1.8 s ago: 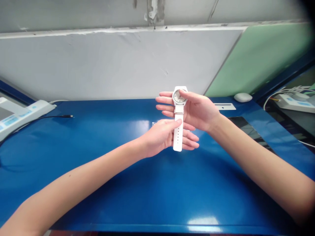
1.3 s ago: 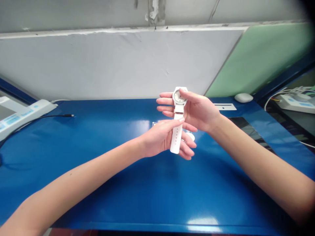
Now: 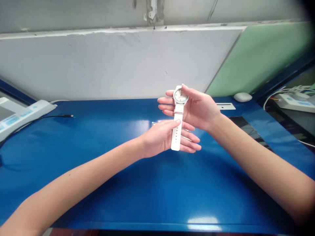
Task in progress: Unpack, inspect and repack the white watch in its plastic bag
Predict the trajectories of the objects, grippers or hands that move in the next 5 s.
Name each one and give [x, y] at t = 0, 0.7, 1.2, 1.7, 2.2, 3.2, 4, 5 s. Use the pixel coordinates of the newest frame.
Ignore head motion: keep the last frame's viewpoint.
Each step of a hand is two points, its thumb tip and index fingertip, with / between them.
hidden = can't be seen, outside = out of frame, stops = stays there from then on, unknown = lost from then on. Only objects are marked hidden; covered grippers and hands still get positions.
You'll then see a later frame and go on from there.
white wristwatch: [179, 110] [179, 112] [179, 112] [184, 110] [181, 111] [182, 113] [182, 115] [182, 116]
left hand: [183, 120]/[195, 129] [186, 120]/[197, 133] [186, 121]/[196, 133] [189, 122]/[192, 128] [185, 124]/[195, 133] [189, 130]/[197, 132] [190, 132]/[198, 131] [191, 135]/[201, 135]
right hand: [180, 85]/[167, 94] [179, 86]/[166, 94] [183, 86]/[166, 92] [180, 83]/[179, 89] [177, 89]/[170, 92] [178, 91]/[170, 91] [178, 91]/[168, 92] [176, 92]/[166, 95]

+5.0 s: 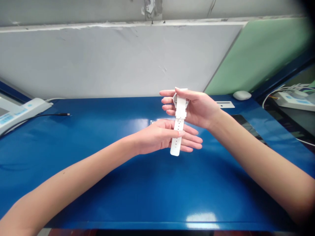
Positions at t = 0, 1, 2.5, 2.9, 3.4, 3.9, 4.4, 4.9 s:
white wristwatch: [180, 114] [182, 98] [180, 113] [180, 114] [178, 114] [178, 114] [178, 105] [172, 110]
left hand: [189, 133]/[199, 133] [174, 107]/[182, 114] [187, 120]/[192, 128] [187, 122]/[193, 130] [186, 119]/[190, 131] [185, 120]/[191, 132] [181, 110]/[183, 120] [171, 114]/[175, 109]
right hand: [174, 89]/[164, 93] [181, 78]/[178, 85] [174, 101]/[162, 95] [174, 96]/[162, 95] [179, 83]/[161, 97] [179, 82]/[160, 97] [181, 80]/[167, 87] [183, 116]/[172, 110]

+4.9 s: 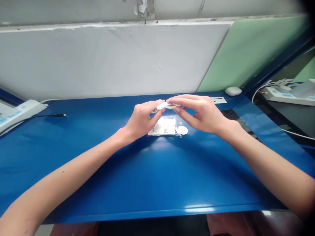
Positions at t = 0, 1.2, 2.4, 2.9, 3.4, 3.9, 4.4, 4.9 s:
white wristwatch: [166, 106] [177, 120] [178, 122] [176, 124] hidden hidden hidden hidden
left hand: [165, 109]/[169, 105] [170, 135]/[167, 120] [171, 135]/[169, 120] [171, 135]/[168, 119] [171, 135]/[169, 119] [172, 134]/[167, 118] stops
right hand: [176, 110]/[165, 105] [186, 125]/[178, 117] [188, 126]/[181, 122] [184, 127]/[181, 122] [181, 131]/[178, 129] [177, 138]/[173, 128] [181, 127]/[179, 123] [179, 132]/[174, 125]

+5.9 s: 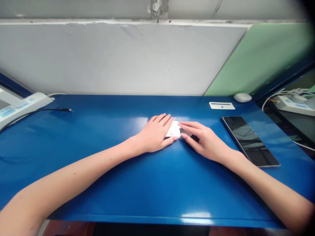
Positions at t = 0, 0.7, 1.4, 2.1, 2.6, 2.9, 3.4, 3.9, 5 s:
right hand: [184, 136]/[178, 126] [184, 136]/[178, 126] [183, 137]/[179, 126] [183, 137]/[178, 126] [184, 135]/[178, 128] [184, 135]/[178, 128] [181, 141]/[176, 126] [183, 137]/[172, 127] [184, 132]/[176, 130]

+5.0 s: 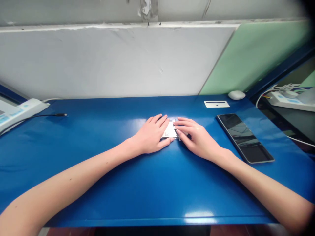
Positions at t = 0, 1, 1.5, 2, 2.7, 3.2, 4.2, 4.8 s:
left hand: [173, 139]/[169, 121] [173, 139]/[170, 121] [173, 139]/[170, 120] [175, 142]/[175, 120] [163, 144]/[163, 120] [164, 141]/[158, 120] [163, 140]/[161, 119] [163, 139]/[161, 118]
right hand: [179, 132]/[172, 131] [178, 141]/[169, 130] [174, 139]/[170, 135] [177, 139]/[172, 123] [178, 136]/[176, 120] [179, 139]/[178, 119] [181, 137]/[177, 121] unknown

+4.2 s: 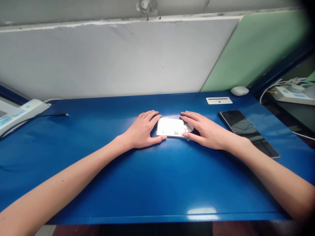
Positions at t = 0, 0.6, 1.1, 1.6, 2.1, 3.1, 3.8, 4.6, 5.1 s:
left hand: [166, 138]/[163, 117] [165, 137]/[162, 116] [165, 136]/[162, 116] [165, 136]/[163, 115] [165, 136]/[162, 116] [162, 126]/[163, 121] [161, 126]/[163, 112] [164, 131]/[158, 133] [166, 141]/[169, 116]

